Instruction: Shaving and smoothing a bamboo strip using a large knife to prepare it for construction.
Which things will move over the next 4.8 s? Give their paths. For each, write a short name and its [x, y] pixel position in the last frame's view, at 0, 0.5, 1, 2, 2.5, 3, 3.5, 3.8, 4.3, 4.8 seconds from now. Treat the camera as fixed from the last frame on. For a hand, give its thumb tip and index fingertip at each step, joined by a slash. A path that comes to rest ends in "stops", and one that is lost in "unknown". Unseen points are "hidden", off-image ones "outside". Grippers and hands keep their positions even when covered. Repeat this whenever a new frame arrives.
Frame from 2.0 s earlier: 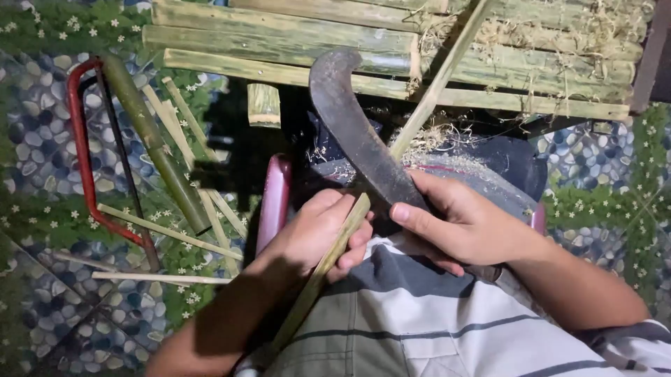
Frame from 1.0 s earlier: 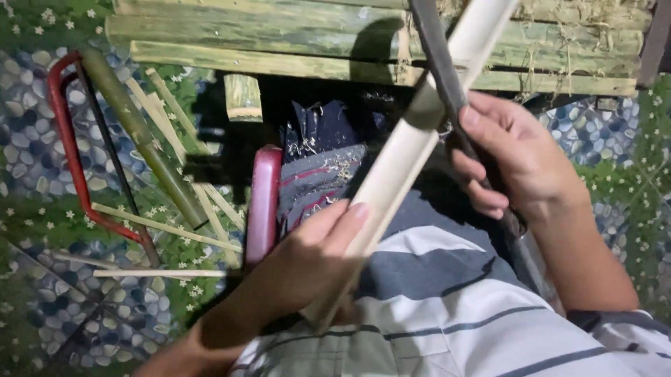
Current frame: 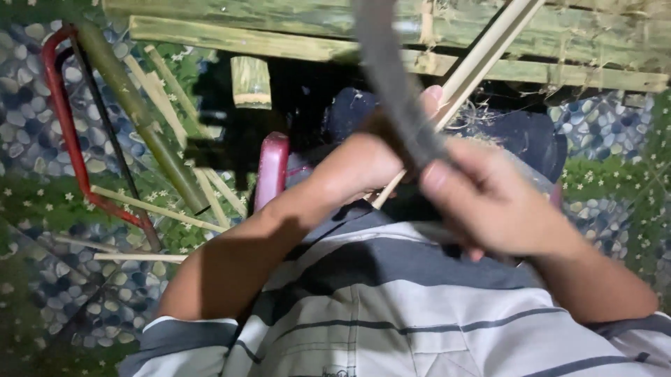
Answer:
large hooked knife: [417, 138] [409, 164] [406, 151] [471, 107] [464, 103] [445, 128] [445, 128] [444, 121] [421, 151] [429, 127]
long split bamboo strip: [477, 65] [464, 66] [458, 65] [478, 46] [479, 40] [473, 54] [461, 75] [447, 86] [427, 103] [391, 124]
left hand: [436, 103]/[418, 147] [433, 91]/[394, 139] [434, 83]/[408, 131] [413, 103]/[407, 157] [419, 94]/[404, 165] [400, 132]/[397, 187] [393, 151]/[393, 215] [374, 174]/[384, 228] [353, 197]/[365, 248] [321, 217]/[347, 225]
right hand: [425, 180]/[418, 185] [401, 229]/[396, 205] [416, 216]/[395, 191] [448, 159]/[432, 132] [445, 164]/[424, 132] [439, 190]/[401, 140] [446, 194]/[431, 173] [449, 190]/[441, 171] [426, 205]/[395, 183] [429, 186]/[422, 167]

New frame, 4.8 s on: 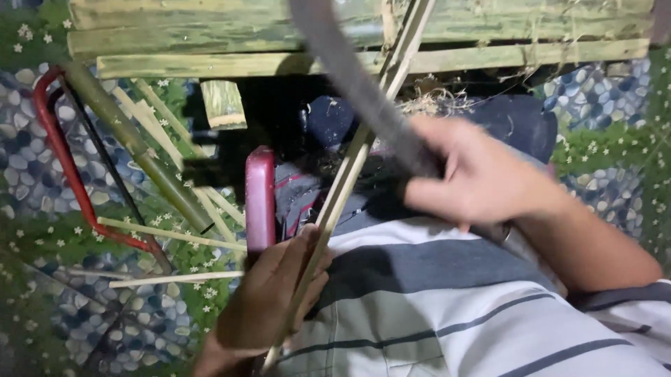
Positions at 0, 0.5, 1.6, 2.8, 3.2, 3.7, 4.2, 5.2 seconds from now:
large hooked knife: [396, 134] [404, 103] [403, 112] [416, 91] [404, 94] [420, 82] [416, 79] [401, 135]
long split bamboo strip: [367, 131] [365, 128] [370, 132] [372, 110] [365, 113] [366, 118] [367, 111] [353, 149]
left hand: [307, 232]/[337, 235] [294, 253]/[317, 243] [284, 255]/[283, 287] [320, 259]/[292, 268] [289, 257]/[270, 287] [291, 274]/[258, 289] [288, 283]/[254, 293] [269, 316]/[258, 305]
right hand: [403, 192]/[395, 174] [405, 156]/[391, 142] [404, 166]/[387, 148] [415, 132]/[392, 108] [406, 141]/[395, 123] [410, 124]/[407, 107] [410, 119]/[401, 101] [406, 188]/[414, 173]

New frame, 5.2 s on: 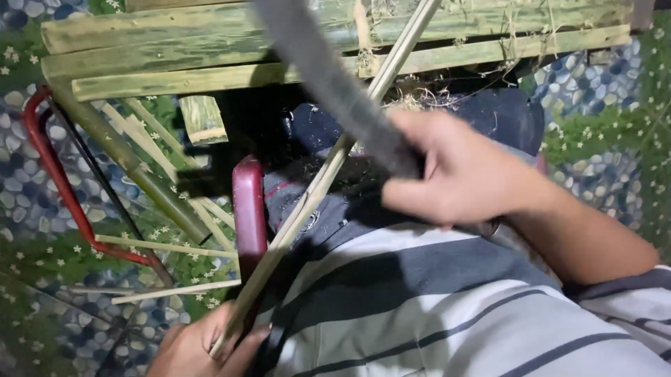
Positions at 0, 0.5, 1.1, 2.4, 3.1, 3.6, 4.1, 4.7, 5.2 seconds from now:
large hooked knife: [380, 138] [415, 80] [404, 73] [387, 107] [359, 126] [380, 89] [462, 27] [509, 10] [555, 22]
long split bamboo strip: [341, 152] [343, 128] [351, 137] [352, 145] [344, 157] [350, 138] [400, 116] [419, 120] [424, 121]
left hand: [264, 327]/[254, 315] [268, 325]/[261, 316] [291, 333]/[291, 342] [326, 165]/[318, 155] [321, 188]/[350, 212] [335, 239]/[319, 214] [330, 237]/[345, 276] [336, 253]/[354, 278] [338, 256]/[350, 285]
right hand: [389, 192]/[395, 176] [393, 123]/[369, 92] [416, 101]/[383, 96] [366, 156]/[373, 142] [369, 157]/[363, 170] [391, 119]/[376, 134] [464, 24]/[430, 99] [490, 22]/[486, 45] [524, 1]/[523, 38]

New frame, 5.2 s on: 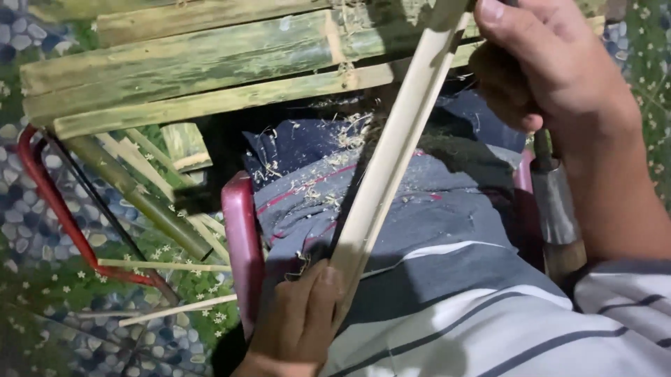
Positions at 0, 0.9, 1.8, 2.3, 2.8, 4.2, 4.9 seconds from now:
large hooked knife: [516, 26] [415, 84] [416, 129] [352, 160] [383, 217] [396, 170] [371, 217]
long split bamboo strip: [404, 128] [376, 130] hidden hidden [346, 202] [326, 193] [326, 200]
left hand: [328, 271]/[343, 298] [346, 262]/[325, 248] unknown
right hand: [482, 8]/[487, 43] [416, 105]/[414, 128] [420, 165]/[377, 170] [347, 209]/[331, 197] [367, 257]/[352, 218] [388, 196]/[366, 207] [384, 257]/[402, 264]

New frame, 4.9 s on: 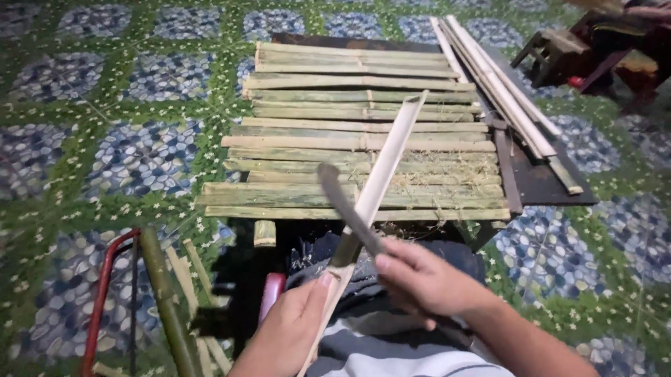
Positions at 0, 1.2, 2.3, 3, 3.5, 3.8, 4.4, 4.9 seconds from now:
large hooked knife: [372, 244] [377, 232] [370, 244] [386, 226] [383, 226] [377, 235] stops
left hand: [329, 277]/[340, 307] [338, 266]/[332, 288] [336, 268]/[327, 296] [337, 277]/[324, 310] [341, 283]/[334, 299] [339, 276]/[341, 276] [341, 265]/[336, 289] [334, 266]/[329, 292]
right hand: [377, 264]/[387, 279] [374, 245]/[363, 253] [369, 260]/[358, 265] [385, 238]/[368, 243] [385, 237]/[365, 242] [378, 249]/[358, 245] [370, 251]/[361, 255] [368, 253]/[360, 256]

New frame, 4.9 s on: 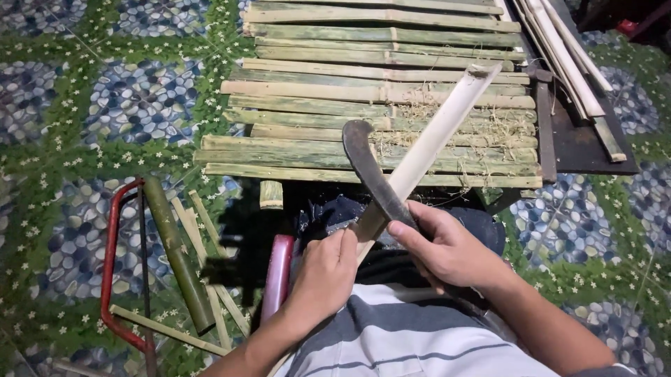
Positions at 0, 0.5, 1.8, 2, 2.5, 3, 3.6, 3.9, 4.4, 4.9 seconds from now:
large hooked knife: [397, 212] [398, 213] [392, 218] [411, 199] [411, 202] [401, 207] [426, 188] [416, 195] [430, 183] [430, 181]
left hand: [348, 236]/[342, 263] [351, 235]/[348, 269] [354, 251]/[346, 264] [356, 239]/[356, 254] [359, 227]/[359, 263] [364, 242]/[350, 261] [354, 232]/[356, 260] [352, 245]/[349, 260] [356, 230]/[361, 262] [357, 234]/[361, 260]
right hand: [390, 228]/[380, 229] [392, 230]/[375, 226] [385, 238]/[372, 233] [404, 216]/[394, 221] [403, 219]/[401, 228] [397, 228]/[392, 233] [420, 205]/[408, 213] [409, 215]/[394, 215] [425, 204]/[420, 210] [425, 202]/[414, 206]

